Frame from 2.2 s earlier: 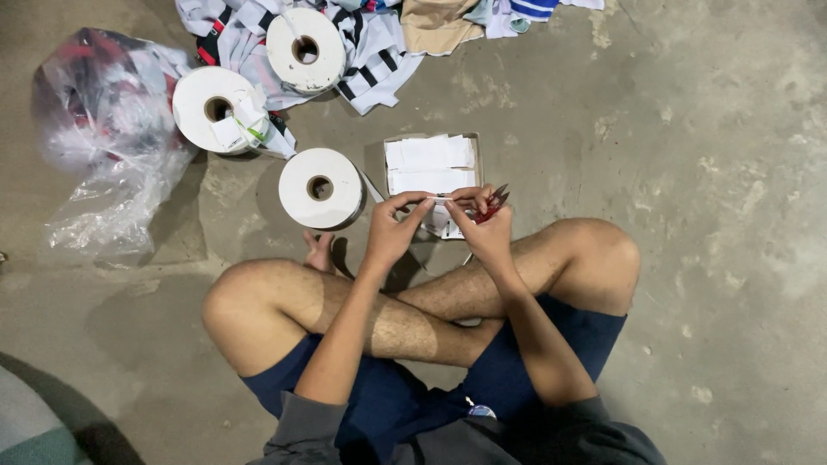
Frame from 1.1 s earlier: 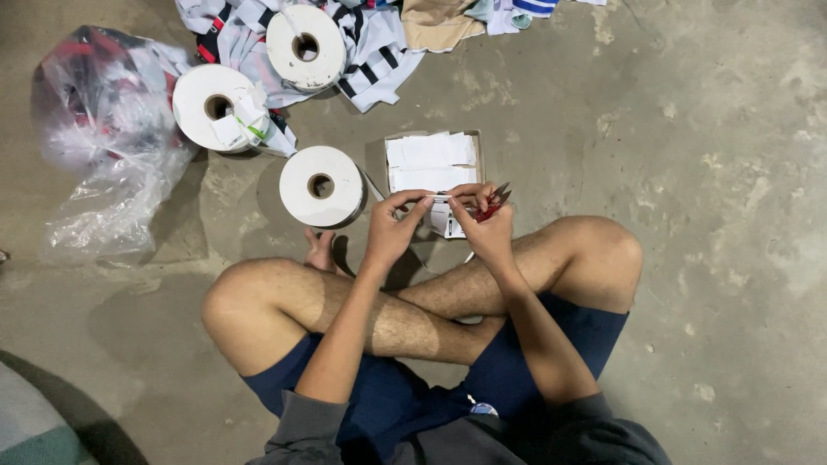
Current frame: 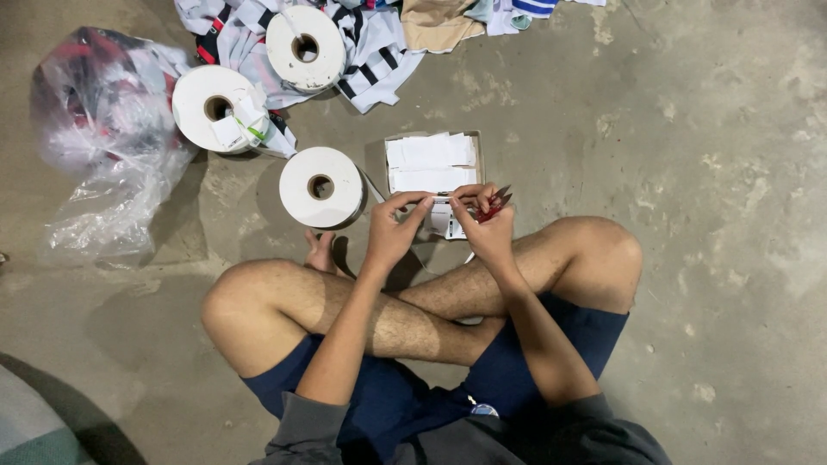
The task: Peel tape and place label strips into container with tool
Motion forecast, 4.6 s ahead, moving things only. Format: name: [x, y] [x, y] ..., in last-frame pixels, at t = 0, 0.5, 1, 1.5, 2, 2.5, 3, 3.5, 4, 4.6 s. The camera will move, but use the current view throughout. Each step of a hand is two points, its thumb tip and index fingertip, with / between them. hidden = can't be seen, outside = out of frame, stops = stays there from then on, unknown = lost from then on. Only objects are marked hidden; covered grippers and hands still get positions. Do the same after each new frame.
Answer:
long white label tape: [441, 217] [441, 217] [444, 220] [441, 218] [438, 217] [443, 222] [442, 238] [436, 213] stops
left hand: [433, 199]/[436, 194] [432, 200]/[433, 195] [433, 200]/[435, 197] [431, 202]/[437, 198] [427, 200]/[431, 196] [412, 185]/[435, 202] [444, 226]/[448, 206] [438, 207]/[430, 196] [432, 199]/[432, 194] [435, 201]/[437, 192]

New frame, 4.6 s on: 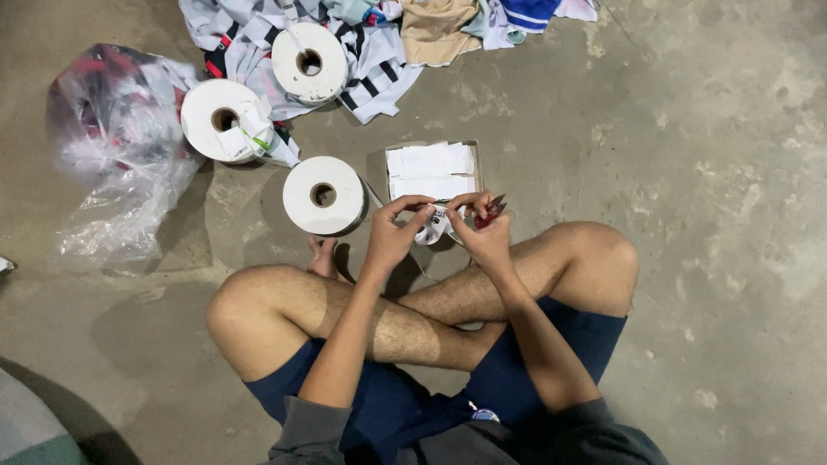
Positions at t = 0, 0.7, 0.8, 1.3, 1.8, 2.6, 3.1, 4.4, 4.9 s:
red thread snips: [492, 211] [495, 212] [494, 212] [494, 212] [491, 212] [495, 206] [455, 208] [442, 208] [448, 206]
long white label tape: [434, 223] [436, 220] [435, 220] [437, 221] [437, 224] [435, 222] [413, 221] [416, 213] [417, 220]
left hand: [434, 209]/[436, 201] [431, 206]/[435, 202] [435, 209]/[437, 203] [436, 209]/[438, 205] [435, 211]/[438, 208] [440, 209]/[442, 207] [398, 190]/[404, 189] [408, 190]/[414, 193] [403, 192]/[407, 191]
right hand: [444, 210]/[478, 222] [443, 210]/[478, 222] [443, 210]/[477, 222] [445, 211]/[478, 223] [442, 216]/[478, 225] [439, 204]/[470, 216] [450, 211]/[450, 202] [439, 217]/[442, 200] [444, 214]/[448, 195]

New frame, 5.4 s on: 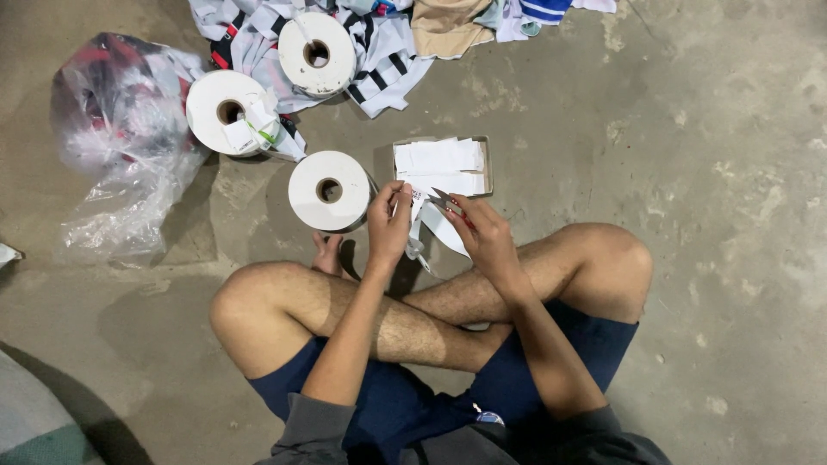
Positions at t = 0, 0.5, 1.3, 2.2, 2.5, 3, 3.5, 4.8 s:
red thread snips: [451, 204] [451, 204] [452, 207] [451, 206] [453, 208] [454, 209] [454, 208] [488, 200]
left hand: [406, 184]/[413, 184] [413, 191]/[419, 192] [414, 191]/[420, 193] [421, 195]/[427, 196] [421, 199]/[429, 199] [423, 199]/[428, 199] [423, 199]/[429, 199] [408, 188]/[415, 185]
right hand: [449, 214]/[452, 196] [449, 213]/[453, 195] [451, 215]/[453, 199] [451, 215]/[455, 200] [452, 218]/[460, 202] [452, 218]/[459, 203] [453, 218]/[460, 204] [483, 197]/[475, 190]

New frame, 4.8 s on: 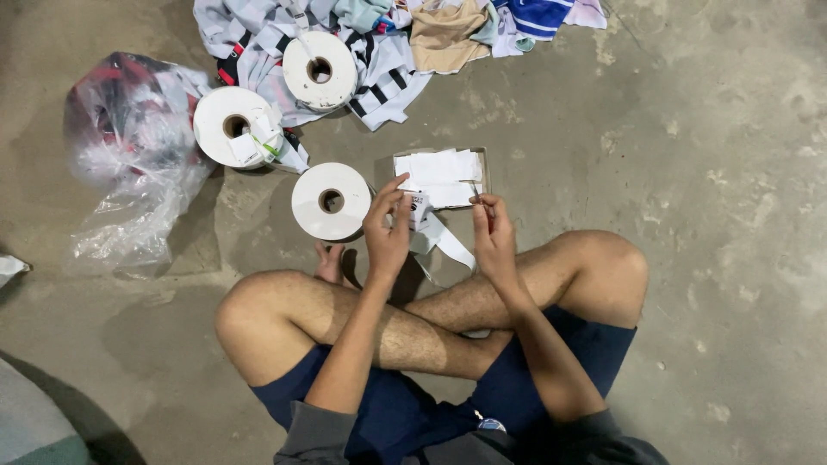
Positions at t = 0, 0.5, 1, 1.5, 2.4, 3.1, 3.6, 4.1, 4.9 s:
red thread snips: [485, 207] [479, 215] [474, 227] [481, 218] [477, 216] [468, 206] [453, 211] stops
long white label tape: [428, 226] [443, 235] [444, 238] [443, 235] [443, 233] [432, 227] stops
left hand: [406, 195]/[414, 193] [441, 214]/[443, 219] [434, 235]/[449, 229] [444, 223]/[443, 215] [445, 219]/[445, 208] [423, 202]/[423, 203] stops
right hand: [479, 203]/[472, 197] [449, 218]/[450, 212] [455, 221]/[452, 212] [462, 215]/[461, 201] [450, 218]/[452, 212] [470, 206]/[459, 191] [451, 216]/[448, 195] stops

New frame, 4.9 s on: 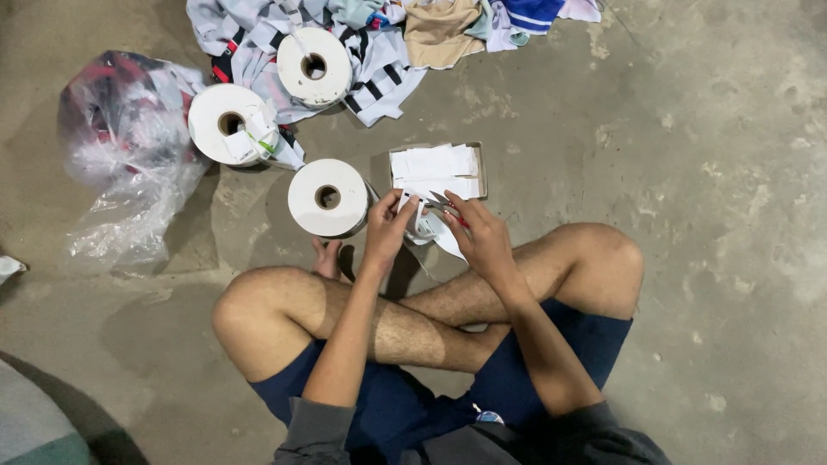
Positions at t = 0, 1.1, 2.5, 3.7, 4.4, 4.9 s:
red thread snips: [450, 209] [452, 208] [452, 210] [450, 208] [470, 207] [471, 204]
long white label tape: [424, 223] [431, 225] [434, 228] [433, 226] [440, 233] [441, 232]
left hand: [418, 198]/[420, 200] [430, 207]/[431, 203] [432, 209]/[431, 209] [433, 211]/[433, 207] [436, 219]/[439, 208] [439, 216]/[436, 219]

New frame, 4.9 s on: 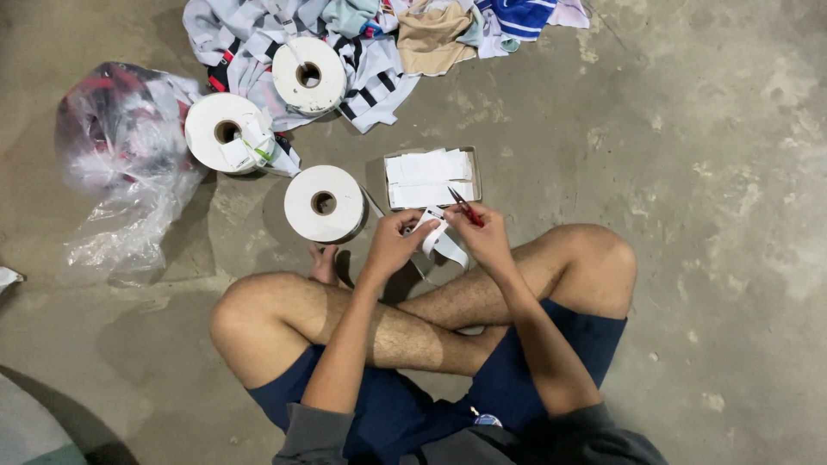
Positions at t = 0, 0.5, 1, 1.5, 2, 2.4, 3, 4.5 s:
red thread snips: [467, 208] [476, 201] [525, 195] [518, 181] [470, 156] [465, 144] [445, 157] [470, 215]
cut white label piece: hidden [441, 220] [459, 207] [443, 193] [424, 173] [412, 164] [415, 173] [425, 170]
left hand: [435, 221]/[432, 224] [441, 223]/[438, 227] [442, 226]/[436, 235] [414, 205]/[416, 210] [399, 210]/[401, 212] [409, 213]/[410, 215] [410, 214]/[413, 215] [428, 213]/[429, 215]
right hand: [439, 213]/[443, 211] [456, 195]/[452, 208] [486, 188]/[509, 205] [474, 183]/[500, 195] [438, 158]/[459, 170] [435, 161]/[460, 164] [441, 166]/[446, 170] [435, 223]/[464, 228]

